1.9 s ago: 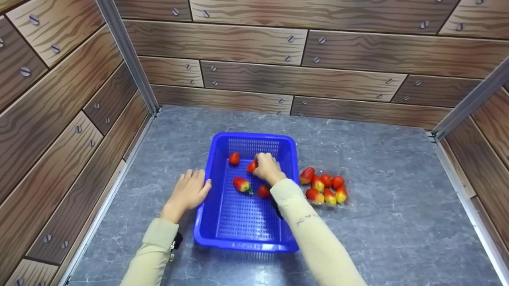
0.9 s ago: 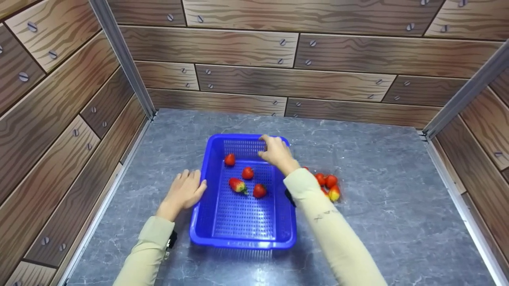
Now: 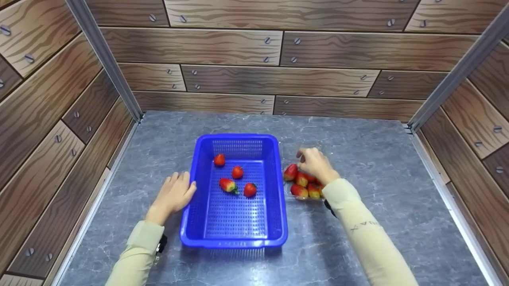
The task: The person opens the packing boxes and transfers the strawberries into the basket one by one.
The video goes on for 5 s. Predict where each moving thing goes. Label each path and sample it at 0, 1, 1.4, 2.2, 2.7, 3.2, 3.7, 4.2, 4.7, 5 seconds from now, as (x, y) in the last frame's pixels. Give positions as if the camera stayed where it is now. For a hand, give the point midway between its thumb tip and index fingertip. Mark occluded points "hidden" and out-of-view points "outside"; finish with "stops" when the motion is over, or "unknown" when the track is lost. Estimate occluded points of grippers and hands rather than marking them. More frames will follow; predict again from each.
red and yellow strawberry: (291, 172) (295, 177) (295, 178) (296, 181) (300, 167) (288, 147) (257, 149) (226, 172) (216, 204) (215, 213)
right hand: (303, 164) (302, 178) (303, 182) (305, 185) (308, 172) (296, 153) (266, 155) (237, 177) (227, 203) (226, 210)

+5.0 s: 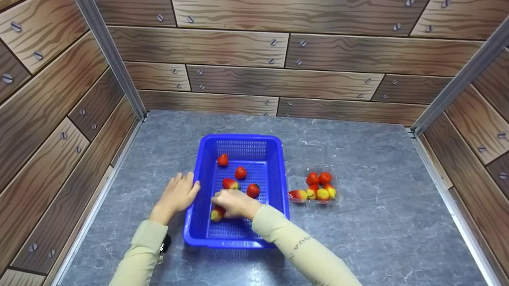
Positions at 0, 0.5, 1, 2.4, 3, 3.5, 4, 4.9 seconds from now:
large red and yellow strawberry: (297, 195) (297, 195) (297, 195) (297, 195) (297, 195) (298, 195) (298, 193) (300, 171)
right hand: (229, 210) (228, 212) (226, 204) (308, 166) (311, 192) (307, 194) (306, 196) (308, 176)

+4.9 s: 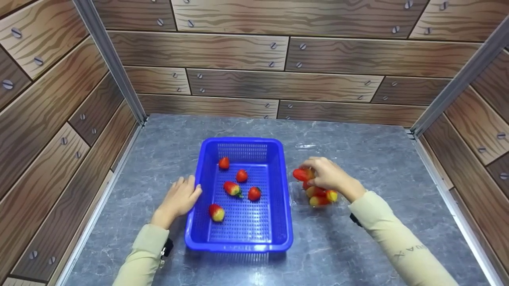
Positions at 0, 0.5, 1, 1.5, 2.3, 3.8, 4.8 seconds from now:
large red and yellow strawberry: (302, 174) (285, 172) (263, 179) (248, 206) (256, 224) stops
right hand: (310, 179) (293, 177) (271, 184) (257, 208) (264, 224) (291, 171) (319, 183)

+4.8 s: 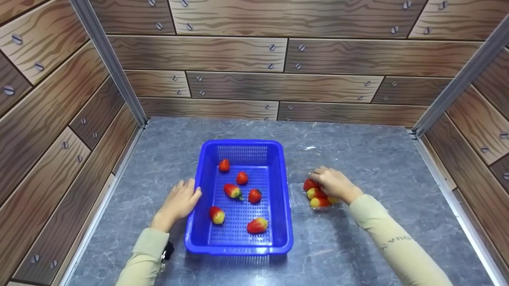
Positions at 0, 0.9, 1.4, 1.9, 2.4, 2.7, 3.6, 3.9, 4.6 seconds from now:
small red strawberry: (310, 184) (306, 188) (303, 182) (297, 162) (274, 162) (265, 166) (259, 177) stops
right hand: (320, 184) (312, 189) (311, 182) (305, 165) (282, 165) (273, 169) (269, 177) stops

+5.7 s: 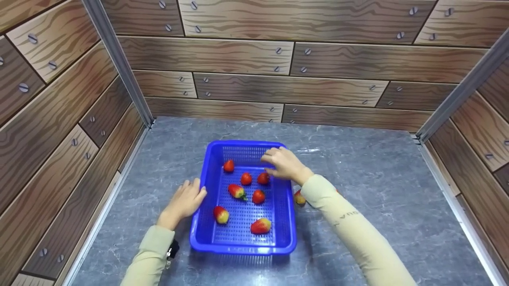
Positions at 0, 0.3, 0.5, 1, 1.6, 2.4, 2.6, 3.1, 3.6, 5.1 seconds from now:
red and yellow strawberry: (300, 197) (300, 197) (300, 197) (300, 197) (301, 197) (306, 194) (307, 191) (310, 178) (304, 173) (259, 206)
right hand: (272, 169) (284, 162) (294, 162) (308, 177) (310, 196) (312, 196) (313, 193) (315, 182) (309, 177) (266, 209)

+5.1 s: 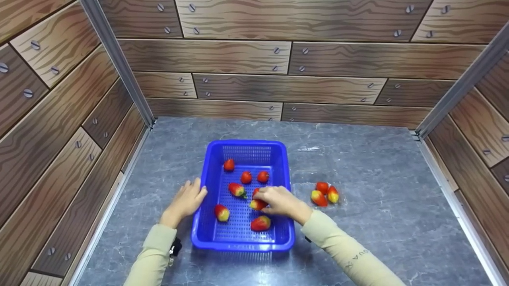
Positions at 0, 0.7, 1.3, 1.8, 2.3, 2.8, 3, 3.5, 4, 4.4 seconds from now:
right hand: (266, 207) (268, 212) (268, 211) (269, 211) (268, 207) (279, 183) (294, 177) (322, 194) (321, 200) (319, 201)

